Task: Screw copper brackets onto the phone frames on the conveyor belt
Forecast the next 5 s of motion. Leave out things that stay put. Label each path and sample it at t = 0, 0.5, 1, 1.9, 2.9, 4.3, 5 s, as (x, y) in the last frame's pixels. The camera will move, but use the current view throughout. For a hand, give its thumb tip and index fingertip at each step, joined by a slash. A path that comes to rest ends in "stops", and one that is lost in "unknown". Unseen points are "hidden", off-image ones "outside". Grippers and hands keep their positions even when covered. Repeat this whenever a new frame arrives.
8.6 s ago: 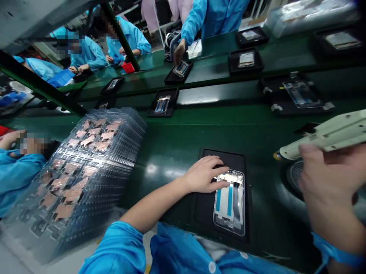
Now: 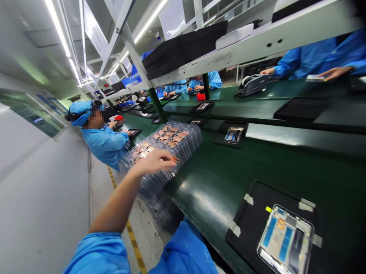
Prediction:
copper bracket: (174, 159) (227, 166) (265, 203) (310, 205) (301, 203) (300, 203) (306, 207)
left hand: (176, 164)/(174, 164) (233, 156)/(225, 162) (276, 190)/(264, 199) (297, 220)/(288, 207) (287, 210)/(278, 205) (291, 209)/(283, 207) (296, 236)/(292, 234)

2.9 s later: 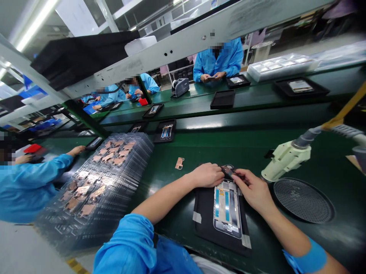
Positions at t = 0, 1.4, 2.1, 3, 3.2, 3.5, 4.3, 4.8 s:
copper bracket: (228, 171) (227, 172) (230, 174) (224, 190) stops
left hand: (223, 181)/(218, 179) (224, 178)/(221, 179) (232, 198)/(230, 197) (230, 214)/(232, 216) (230, 213)/(232, 215) (233, 212)/(231, 207) (234, 223)/(232, 202) (234, 223)/(231, 205)
right hand: (233, 175)/(232, 173) (234, 175)/(232, 173) (237, 178)/(235, 175) (232, 189)/(227, 189) (232, 189)/(227, 189) (232, 190)/(227, 187) (239, 198)/(224, 187) (236, 197)/(221, 187)

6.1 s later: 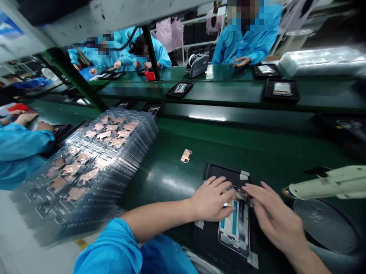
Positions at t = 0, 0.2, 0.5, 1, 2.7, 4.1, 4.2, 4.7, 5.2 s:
pale green electric screwdriver: (331, 184) (331, 184) (344, 175) outside (345, 207) (278, 192) (279, 192) (285, 187) outside
black tray with taped corners and phone frame: (228, 214) (228, 214) (228, 214) (228, 214) (228, 214) (235, 217) (235, 217) (236, 217) (237, 164)
copper bracket: (238, 195) (239, 194) (246, 192) (249, 192) (256, 200) (255, 205) (256, 205) (248, 198) (230, 150)
left hand: (235, 210)/(233, 192) (236, 206)/(235, 186) (244, 202)/(242, 183) (245, 203)/(243, 185) (251, 215)/(256, 201) (254, 217)/(259, 201) (254, 217)/(259, 202) (249, 214)/(255, 200) (232, 192)/(235, 176)

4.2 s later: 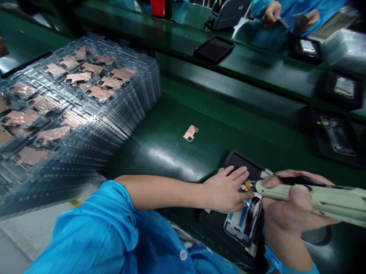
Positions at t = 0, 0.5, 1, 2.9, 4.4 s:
pale green electric screwdriver: (315, 199) (308, 190) outside outside outside
black tray with taped corners and phone frame: (239, 209) (244, 212) (252, 153) (207, 77) (207, 77)
copper bracket: (249, 193) (244, 186) (240, 136) hidden hidden
copper bracket: (190, 133) (190, 133) (190, 133) (190, 133) (245, 166)
left hand: (245, 204)/(253, 191) (241, 201)/(251, 189) (227, 178)/(236, 163) (188, 170)/(187, 158) (236, 170)/(227, 168)
right hand: (284, 185)/(299, 175) (288, 176)/(295, 171) outside/(356, 198) (335, 203)/(330, 195) (270, 181)/(257, 171)

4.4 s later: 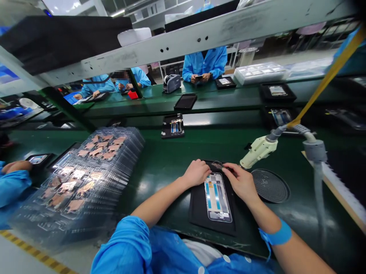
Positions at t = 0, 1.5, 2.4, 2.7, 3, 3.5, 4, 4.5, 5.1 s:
pale green electric screwdriver: (259, 151) (259, 151) (259, 151) (259, 151) (259, 151) (259, 151) (284, 150) (307, 173) (303, 172)
copper bracket: (215, 166) (215, 183) (214, 182) (213, 182) (211, 179) (208, 178) (223, 177) stops
left hand: (211, 171)/(208, 173) (225, 211)/(226, 201) (213, 182)/(212, 172) (214, 181)/(212, 177) (211, 182)/(212, 176) (207, 183)/(209, 172) (216, 181)/(219, 172) stops
right hand: (224, 168)/(222, 166) (219, 179)/(215, 180) (223, 192)/(213, 181) (222, 191)/(214, 181) (219, 187)/(211, 178) (249, 174)/(249, 162) (253, 149)/(260, 143) (278, 167)/(291, 161) (278, 167)/(289, 161)

